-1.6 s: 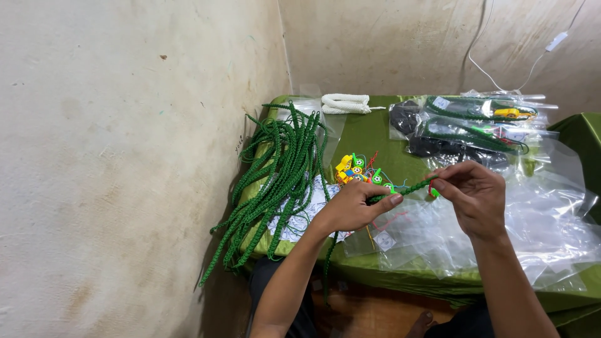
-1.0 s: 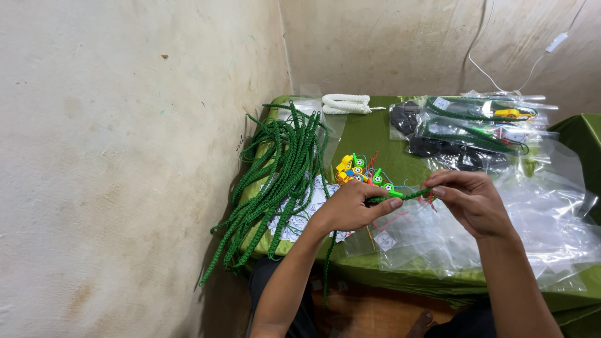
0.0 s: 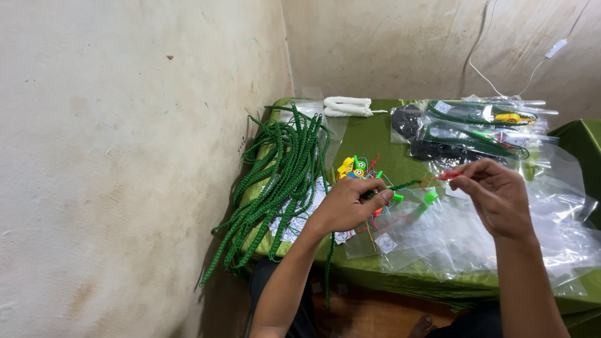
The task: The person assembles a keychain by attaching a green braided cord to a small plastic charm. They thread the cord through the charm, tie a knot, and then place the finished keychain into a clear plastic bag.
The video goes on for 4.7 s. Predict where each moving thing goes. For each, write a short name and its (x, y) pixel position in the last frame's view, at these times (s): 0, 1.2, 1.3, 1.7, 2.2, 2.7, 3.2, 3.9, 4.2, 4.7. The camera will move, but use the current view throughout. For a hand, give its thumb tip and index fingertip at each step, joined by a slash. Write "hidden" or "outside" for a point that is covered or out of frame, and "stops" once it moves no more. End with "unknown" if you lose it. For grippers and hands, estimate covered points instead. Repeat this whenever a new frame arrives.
green braided cord: (368, 195) (368, 183) (369, 183) (356, 181) (343, 171) (346, 172) (343, 172) (365, 187) (368, 192) (376, 198)
green whistle charm with red string: (430, 196) (379, 203) (381, 200) (380, 178) (367, 164) (374, 165) (374, 173) (387, 201) (386, 210) (398, 213)
left hand: (390, 194)/(383, 203) (383, 187)/(390, 196) (382, 189)/(392, 195) (373, 177)/(385, 170) (367, 164)/(371, 151) (370, 164)/(369, 153) (375, 169)/(373, 163) (395, 186)/(391, 182) (399, 198)/(395, 194) (403, 206)/(405, 201)
right hand: (457, 182)/(462, 179) (473, 171)/(465, 161) (454, 177)/(443, 170) (392, 204)/(387, 199) (388, 239)/(369, 234) (482, 228)/(482, 235) (475, 200)/(472, 224) (394, 204)/(396, 185) (413, 196)/(411, 193) (414, 200)/(410, 197)

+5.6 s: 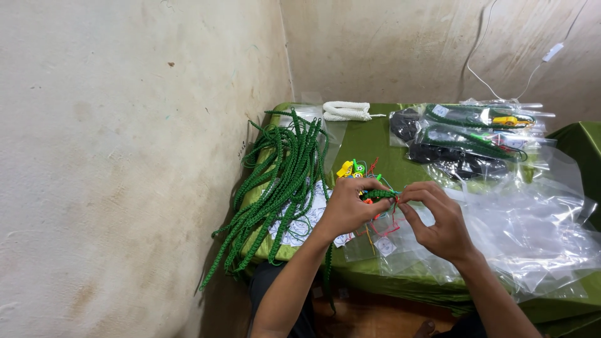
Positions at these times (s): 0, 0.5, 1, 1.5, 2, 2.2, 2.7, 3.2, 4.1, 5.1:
green braided cord: (370, 194) (380, 198) (378, 200) (378, 206) (377, 200) (371, 198) (352, 153) (299, 133) (323, 162) (388, 178)
green whistle charm with red string: (391, 205) (392, 207) (394, 208) (396, 210) (392, 215) (441, 191) (446, 185) (362, 227) hidden (415, 266)
left hand: (390, 202)/(390, 193) (399, 198)/(400, 193) (400, 201)/(401, 193) (396, 213)/(395, 209) (402, 207)/(399, 204) (392, 200)/(384, 212) (322, 176)/(350, 167) (292, 151)/(304, 144) (305, 147)/(318, 130) (377, 168)/(385, 161)
right hand: (401, 203)/(400, 203) (407, 199)/(405, 203) (410, 199)/(409, 198) (434, 182)/(434, 181) (450, 177)/(451, 177) (488, 167)/(491, 169) (474, 181)/(476, 180) (397, 232)/(396, 231) (344, 227)/(343, 203) (406, 209)/(393, 204)

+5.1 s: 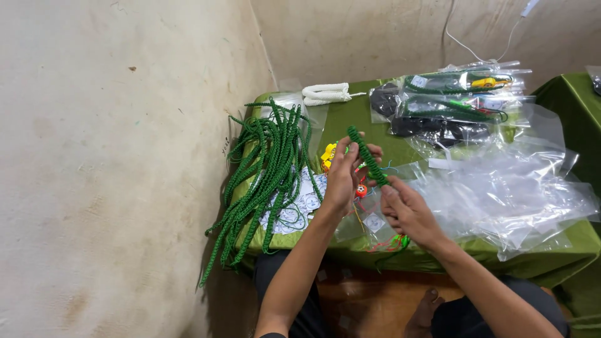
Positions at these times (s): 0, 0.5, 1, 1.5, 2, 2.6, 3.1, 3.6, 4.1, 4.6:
green braided cord: (367, 158) (485, 133) (483, 141) (421, 162) (433, 149) (459, 158) (431, 187) (424, 194) (424, 199) (417, 214)
green whistle charm with red string: (402, 241) (479, 224) (477, 224) (441, 234) (436, 230) (457, 240) (460, 238) (466, 236) (475, 233) (465, 238)
clear plastic bag: hidden (415, 219) (411, 216) (390, 205) (370, 206) (349, 225) (352, 222) (354, 223) (357, 222) (372, 236)
left hand: (355, 149)/(363, 140) (379, 249)/(401, 223) (400, 199)/(398, 205) (392, 169)/(398, 179) (384, 164)/(389, 163) (368, 221)/(362, 206) (380, 218)/(372, 201) (382, 212)/(369, 205) (386, 208)/(373, 198) (410, 227)/(404, 211)
right hand: (388, 186)/(376, 183) (492, 157)/(470, 147) (491, 161)/(473, 164) (412, 186)/(437, 191) (424, 177)/(448, 190) (490, 180)/(457, 179) (472, 192)/(456, 192) (461, 200)/(441, 197) (455, 202)/(440, 204) (429, 208)/(427, 225)

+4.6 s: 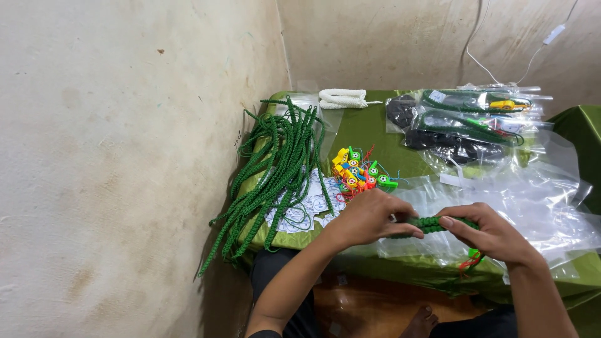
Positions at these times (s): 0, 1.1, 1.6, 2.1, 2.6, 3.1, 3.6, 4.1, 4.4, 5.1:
green braided cord: (428, 224) (420, 216) (415, 251) (413, 253) (410, 258) (407, 256) (405, 237) (387, 236) (382, 232) (378, 229)
green whistle charm with red string: (474, 253) (484, 206) (454, 201) (437, 203) (427, 216) (419, 211) (414, 213) (401, 216) (402, 224) (402, 219)
clear plastic bag: (380, 242) (391, 247) (400, 251) (401, 250) (400, 254) (398, 252) (405, 234) (394, 227) (391, 229) (386, 226)
left hand: (421, 236)/(416, 221) (429, 229)/(421, 224) (431, 227)/(427, 209) (431, 218)/(428, 200) (429, 204)/(429, 199) (421, 193)/(422, 189) (415, 252)/(416, 209) (405, 245)/(414, 222) (399, 250)/(407, 228) (402, 243)/(401, 211)
right hand: (441, 220)/(436, 237) (459, 210)/(457, 203) (450, 206)/(443, 194) (442, 204)/(438, 197) (435, 201)/(428, 199) (420, 215)/(420, 199) (420, 209)/(420, 206) (418, 234)/(414, 185) (418, 227)/(410, 220) (476, 152)/(478, 145)

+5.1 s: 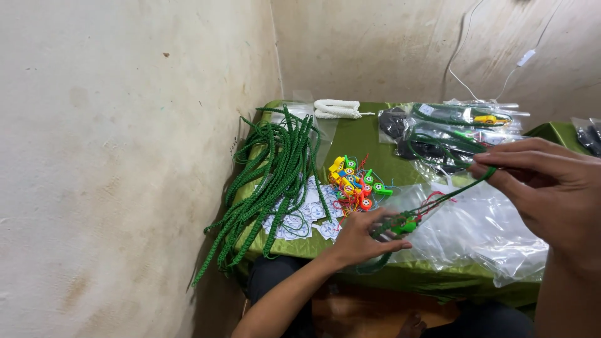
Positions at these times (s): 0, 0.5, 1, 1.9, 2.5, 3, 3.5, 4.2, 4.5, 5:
green braided cord: (385, 235) (380, 235) (384, 240) (382, 240) (400, 227) (386, 230) (327, 185) (311, 190) (315, 191) (320, 190)
green whistle charm with red string: (406, 225) (403, 228) (408, 236) (406, 232) (409, 195) (387, 210) (317, 157) (301, 163) (308, 164) (314, 166)
clear plastic bag: (391, 233) (391, 230) (394, 236) (389, 232) (402, 216) (389, 211) (320, 170) (305, 173) (312, 173) (318, 175)
left hand: (407, 248)/(405, 218) (406, 253)/(401, 220) (409, 261)/(404, 228) (408, 255)/(405, 219) (408, 258)/(408, 208) (404, 248)/(409, 224) (341, 182)/(339, 173) (314, 182)/(318, 164) (322, 185)/(326, 167) (332, 186)/(330, 179)
right hand: (481, 162)/(483, 155) (486, 174)/(479, 162) (437, 198)/(426, 186) (428, 196)/(417, 193) (422, 203)/(422, 194) (427, 171)/(432, 147) (360, 228)/(358, 226) (342, 228)/(340, 221) (350, 221)/(342, 216) (347, 227)/(346, 223)

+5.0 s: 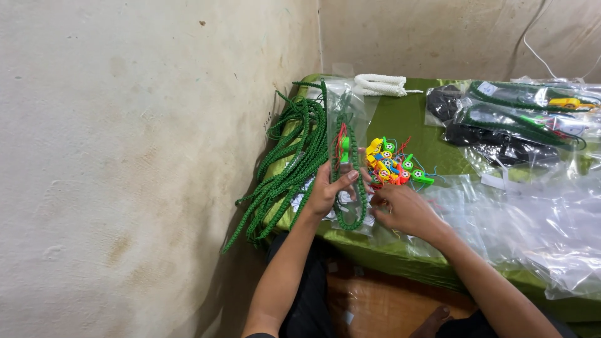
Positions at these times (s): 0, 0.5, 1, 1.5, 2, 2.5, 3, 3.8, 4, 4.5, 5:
green braided cord: (348, 174) (352, 178) (368, 191) (391, 214) (394, 219) (394, 225) (394, 228) (404, 198) (403, 196) (497, 123) (546, 122)
green whistle charm with red string: (345, 147) (351, 151) (378, 166) (407, 203) (414, 207) (411, 214) (411, 214) (410, 179) (420, 177) (532, 112) (584, 130)
clear plastic bag: (347, 158) (353, 161) (377, 174) (403, 198) (406, 206) (410, 212) (407, 216) (415, 178) (418, 177) (524, 117) (563, 121)
small white paper label: hidden hidden (393, 181) (470, 147) (459, 178) (444, 197) (419, 204) (396, 196) (389, 205) (444, 140) (489, 133)
left hand: (362, 170)/(361, 163) (369, 176)/(364, 168) (381, 198)/(386, 169) (395, 234)/(404, 202) (397, 240)/(407, 205) (399, 243)/(410, 208) (400, 245)/(410, 212) (396, 234)/(408, 203) (399, 229)/(407, 199) (393, 206)/(397, 187) (403, 216)/(407, 199)
right hand: (375, 213)/(376, 210) (375, 209)/(374, 205) (405, 181)/(399, 174) (481, 147)/(487, 140) (474, 171)/(469, 169) (474, 187)/(450, 197) (443, 200)/(438, 204) (428, 178)/(467, 115) (413, 186)/(415, 161) (525, 115)/(539, 109) (575, 123)/(591, 127)

